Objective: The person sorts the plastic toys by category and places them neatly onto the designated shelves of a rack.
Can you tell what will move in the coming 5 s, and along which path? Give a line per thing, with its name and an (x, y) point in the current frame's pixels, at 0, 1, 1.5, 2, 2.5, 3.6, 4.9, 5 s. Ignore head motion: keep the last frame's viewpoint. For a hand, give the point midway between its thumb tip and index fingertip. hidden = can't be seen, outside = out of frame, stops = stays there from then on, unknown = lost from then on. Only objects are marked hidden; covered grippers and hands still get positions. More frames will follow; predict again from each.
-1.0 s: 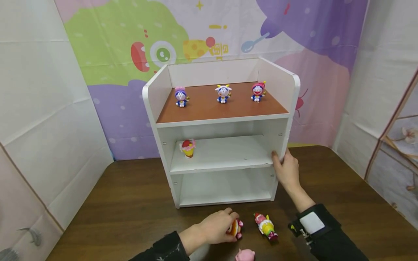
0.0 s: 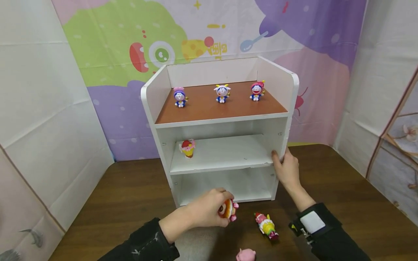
pink bear toy in orange pastry costume: (229, 210) (221, 153) (224, 151) stops
left hand: (228, 205) (222, 153) (225, 151) (225, 151) (222, 147) (221, 153) (223, 148) (223, 148)

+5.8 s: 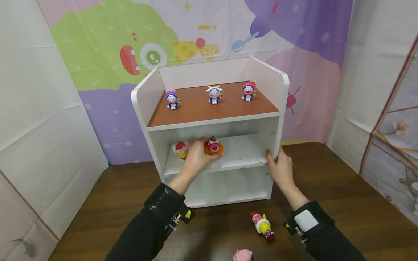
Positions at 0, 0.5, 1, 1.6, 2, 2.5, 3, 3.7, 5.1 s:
left hand: (214, 147) (214, 143) (213, 140) (185, 148) (159, 156) (159, 159) (163, 160) stops
right hand: (265, 148) (264, 149) (265, 149) (264, 148) (264, 148) (265, 149) (264, 149) (265, 148) (260, 196)

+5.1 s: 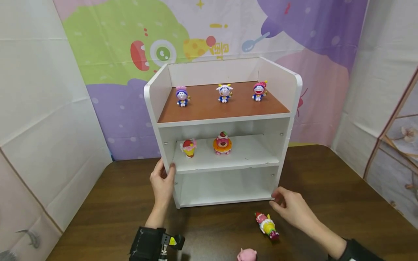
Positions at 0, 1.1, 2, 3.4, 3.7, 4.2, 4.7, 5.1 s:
pink bear toy in yellow costume with red hat: (267, 225) (265, 223) (267, 217) (266, 168) (263, 160) (258, 151) (254, 149) (254, 149)
right hand: (266, 196) (256, 219) (262, 215) (259, 167) (256, 160) (253, 151) (249, 149) (248, 149)

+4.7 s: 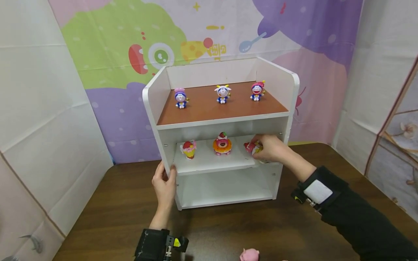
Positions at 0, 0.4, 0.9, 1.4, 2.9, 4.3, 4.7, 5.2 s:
right hand: (248, 149) (248, 149) (249, 146) (250, 149) (251, 144) (254, 141) stops

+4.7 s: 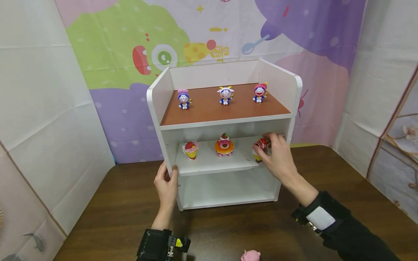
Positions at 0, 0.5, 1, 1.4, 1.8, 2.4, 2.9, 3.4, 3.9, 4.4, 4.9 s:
pink bear toy in yellow costume with red hat: (261, 149) (259, 147) (259, 139) stops
right hand: (255, 142) (253, 141) (254, 132) (256, 133) (256, 134) (257, 131) (257, 139) (254, 186) (251, 232) (259, 259) outside

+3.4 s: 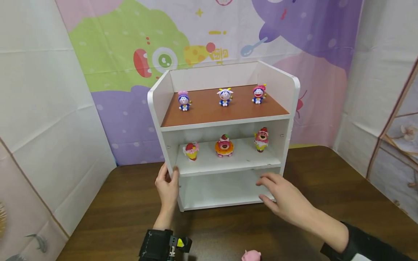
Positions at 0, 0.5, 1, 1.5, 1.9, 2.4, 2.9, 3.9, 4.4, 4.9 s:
small pink pig toy: hidden hidden hidden hidden hidden (277, 251) (260, 212) (253, 185) stops
right hand: (253, 187) (251, 232) (259, 259) outside outside (267, 245) (251, 211) (245, 185) (243, 185) (245, 182)

